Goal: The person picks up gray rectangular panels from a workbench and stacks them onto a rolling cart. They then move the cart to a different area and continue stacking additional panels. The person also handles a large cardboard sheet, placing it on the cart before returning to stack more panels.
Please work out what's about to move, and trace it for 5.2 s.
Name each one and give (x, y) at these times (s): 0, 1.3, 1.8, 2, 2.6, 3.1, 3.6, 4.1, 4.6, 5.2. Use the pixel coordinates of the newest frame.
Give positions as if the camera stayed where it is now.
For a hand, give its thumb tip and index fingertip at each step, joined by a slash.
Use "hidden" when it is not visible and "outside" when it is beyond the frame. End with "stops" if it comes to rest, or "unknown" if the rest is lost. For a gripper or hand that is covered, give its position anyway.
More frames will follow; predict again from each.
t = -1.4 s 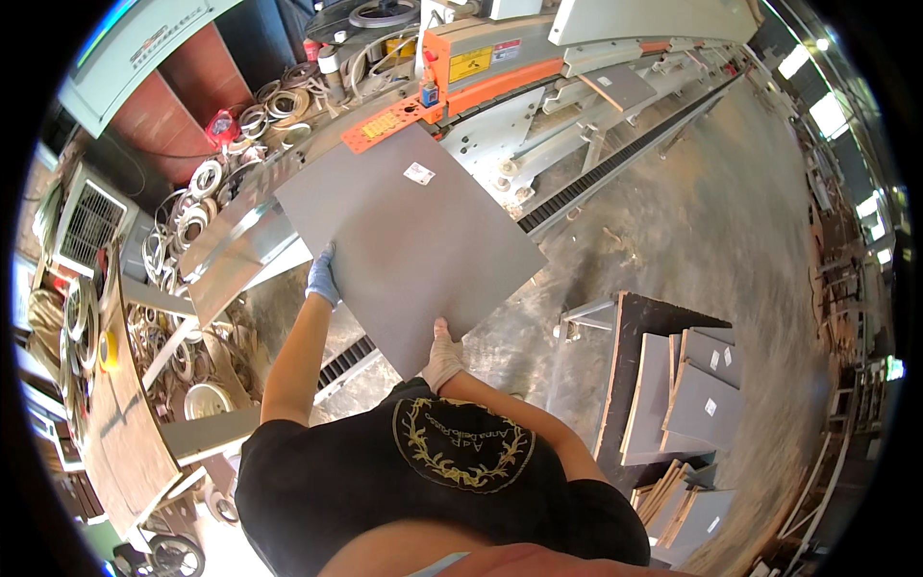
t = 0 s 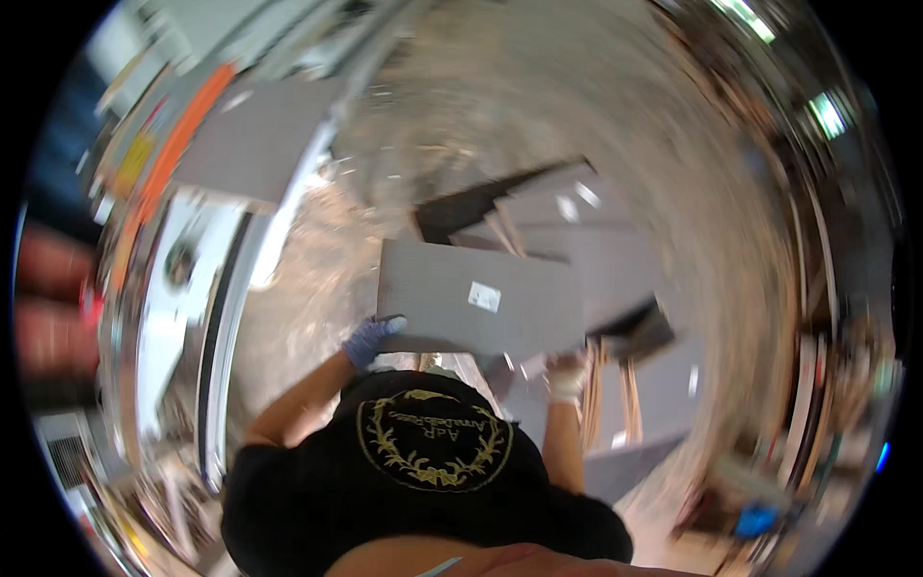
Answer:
narrow gray panel with white label: (476, 299) (193, 273) (214, 182) outside stops
narrow plain gray panel: (613, 274) (613, 274) (588, 270) (590, 274) (436, 290) (207, 294) (184, 287) (213, 195) (260, 90) (260, 90)
gray panel with two white labels: (565, 213) (565, 213) (565, 213) (565, 213) (565, 213) (565, 213) (565, 213) (565, 213) (562, 260) (438, 266)
left hand: (401, 322)/(407, 315) (186, 276)/(192, 278) (199, 214)/(188, 222) (260, 236)/(252, 224) (346, 311)/(354, 297) (184, 314)/(193, 306) (175, 290)/(185, 287) (181, 208)/(196, 207) (397, 284)/(400, 267) (347, 296)/(348, 298)
right hand: (577, 347)/(561, 337) (339, 289)/(340, 290) (537, 308)/(545, 316) (552, 303)/(546, 306) (551, 341)/(532, 322) (300, 316)/(294, 310) (286, 316)/(291, 314) (506, 304)/(520, 309) (504, 323)/(501, 328) (524, 306)/(518, 308)

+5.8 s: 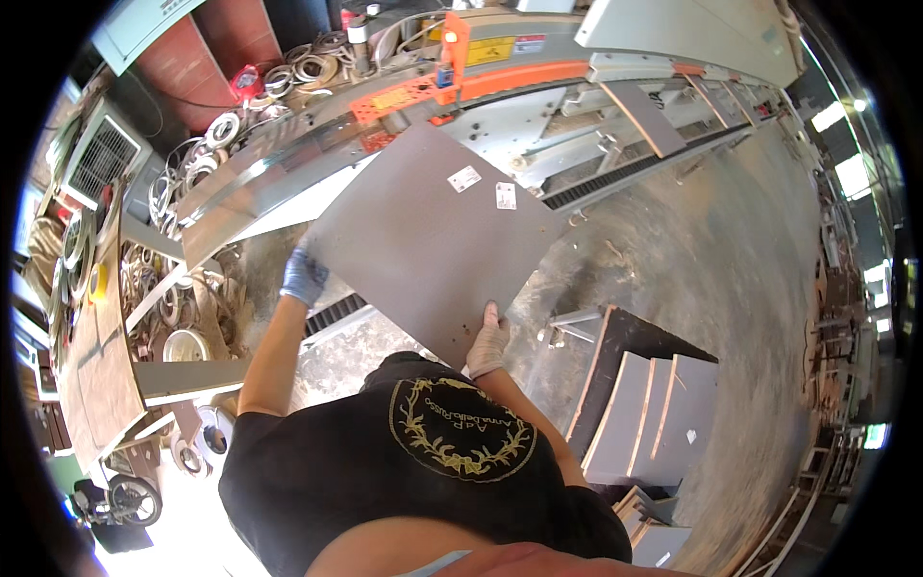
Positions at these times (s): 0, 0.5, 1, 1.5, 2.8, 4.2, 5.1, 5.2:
gray panel with two white labels: (433, 238) (384, 186) (451, 172) (783, 197) stops
small gray panel with white label: (688, 418) (688, 418) (688, 418) (688, 418) (568, 331) (423, 130) (710, 157) (710, 157)
gray panel with label and drilled holes: hidden hidden hidden (682, 409) (682, 409) (682, 409) (699, 400) (701, 397)
left hand: (309, 242)/(318, 244) (321, 206)/(329, 212) (382, 175)/(396, 178) (461, 203)/(450, 182) (495, 327)/(490, 319) (384, 166)/(402, 171) (548, 330)/(560, 308) (569, 344)/(577, 322)
right hand: (491, 302)/(487, 305) (457, 287)/(454, 285) (556, 346)/(551, 344) (636, 442)/(639, 454) (606, 370)/(592, 361) (440, 166)/(432, 175) (597, 407)/(604, 408) (615, 409)/(626, 414)

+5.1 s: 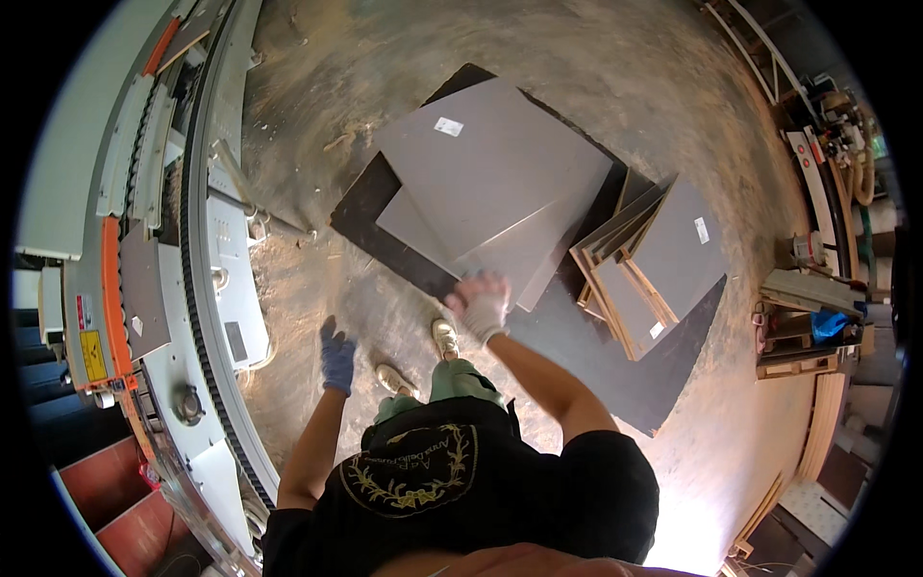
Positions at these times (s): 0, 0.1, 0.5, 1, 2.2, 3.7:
gray panel with label and drilled holes: (490, 166) (488, 162) (479, 174) (341, 340) (240, 409) (174, 94)
large gray panel with white label: (498, 260) (498, 260) (498, 260) (498, 260) (498, 260) (493, 211)
left hand: (351, 338)/(331, 317) (376, 310)/(357, 290) (416, 250)/(408, 248) (316, 434)/(314, 421) (257, 458)/(258, 446) (350, 332)/(339, 316)
right hand: (461, 293)/(470, 277) (473, 269)/(488, 251) (540, 217)/(567, 201) (422, 271)/(428, 257) (283, 392)/(292, 370) (512, 282)/(513, 285)

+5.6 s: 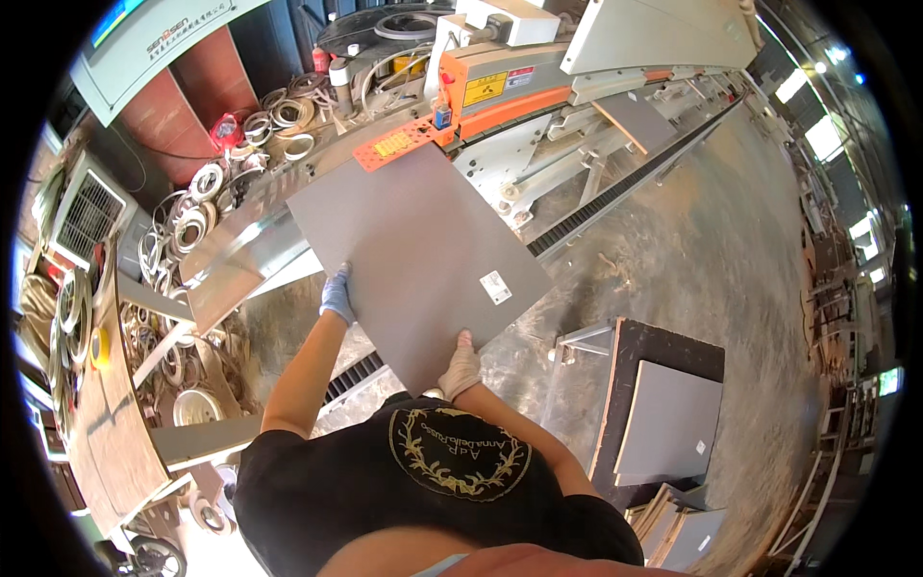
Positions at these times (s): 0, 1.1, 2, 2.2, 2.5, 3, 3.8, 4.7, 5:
large gray panel with white label: (418, 260) (666, 81) stops
large gray panel with white label: (669, 424) (675, 373) (486, 343) (405, 299) (344, 247) (384, 221) (589, 116) stops
large gray panel with white label: hidden (651, 427) (651, 427) (651, 427) (651, 427) (651, 427) (661, 402) (571, 375) (447, 339)
left hand: (348, 263)/(353, 262) (558, 366)/(554, 347) (328, 320)/(329, 316) (282, 284)/(285, 280) (289, 261)/(295, 259) (328, 221)/(337, 224) (495, 403)/(488, 377) (473, 357)/(458, 360) (345, 289)/(334, 292)
right hand: (465, 329)/(454, 335) (567, 403)/(568, 405) (563, 400)/(551, 396) (496, 364)/(482, 361) (392, 323)/(390, 321) (431, 280)/(420, 276) (675, 429)/(686, 438) (613, 420)/(611, 429) (548, 407)/(538, 401)

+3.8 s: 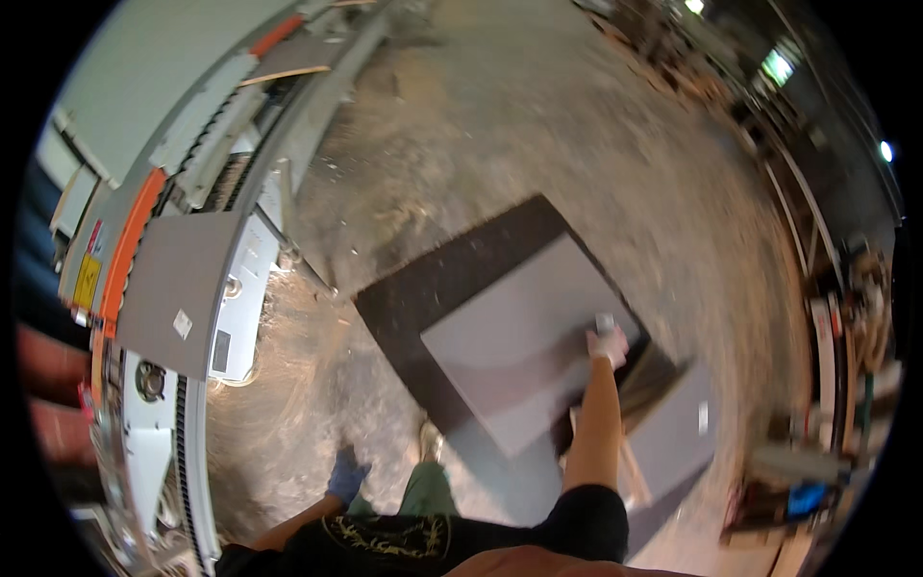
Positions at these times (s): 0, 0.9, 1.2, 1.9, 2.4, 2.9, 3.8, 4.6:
large gray panel with white label: (522, 343) (376, 414) (246, 474) (186, 438) (192, 389) (190, 334) (178, 245) (178, 245)
left hand: (367, 466)/(348, 447) (302, 454)/(306, 459) (182, 484)/(190, 485) (175, 490)/(179, 488) (161, 447)/(170, 438) (157, 378)/(134, 380) (335, 212)/(330, 209) (413, 115)/(407, 119)
right hand: (588, 334)/(611, 329) (502, 388)/(514, 391) (386, 455)/(383, 448) (225, 482)/(232, 474) (215, 432)/(231, 426) (363, 368)/(370, 364) (444, 310)/(470, 321) (535, 170)/(538, 179)

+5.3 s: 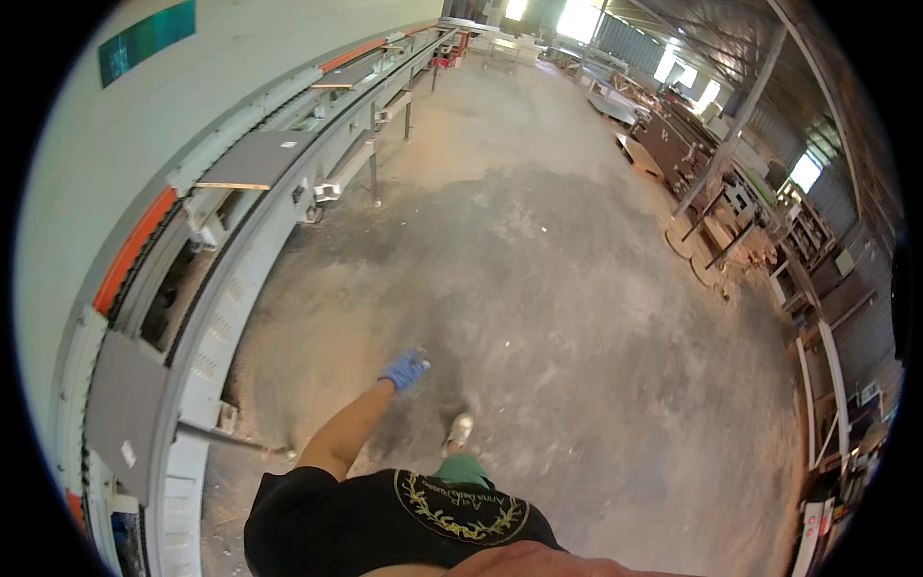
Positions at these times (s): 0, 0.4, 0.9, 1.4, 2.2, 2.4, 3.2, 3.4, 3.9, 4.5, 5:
left hand: (417, 368)/(408, 359) (376, 362)/(368, 368) (449, 142)/(443, 144) (430, 150)/(424, 155) (450, 104)/(448, 107) (450, 91)/(448, 94) (460, 75)/(459, 77) (461, 65)/(459, 68) (472, 55)/(471, 58) (471, 31)/(470, 32) (458, 24)/(459, 25)
right hand: (521, 509)/(524, 510) (535, 279)/(534, 285) (537, 235)/(541, 244) (511, 129)/(512, 133) (501, 85)/(501, 87) (500, 89)/(501, 92) (503, 67)/(503, 69) (502, 69)/(502, 72) (505, 59)/(505, 61) (505, 49)/(505, 51) (493, 32)/(493, 33)

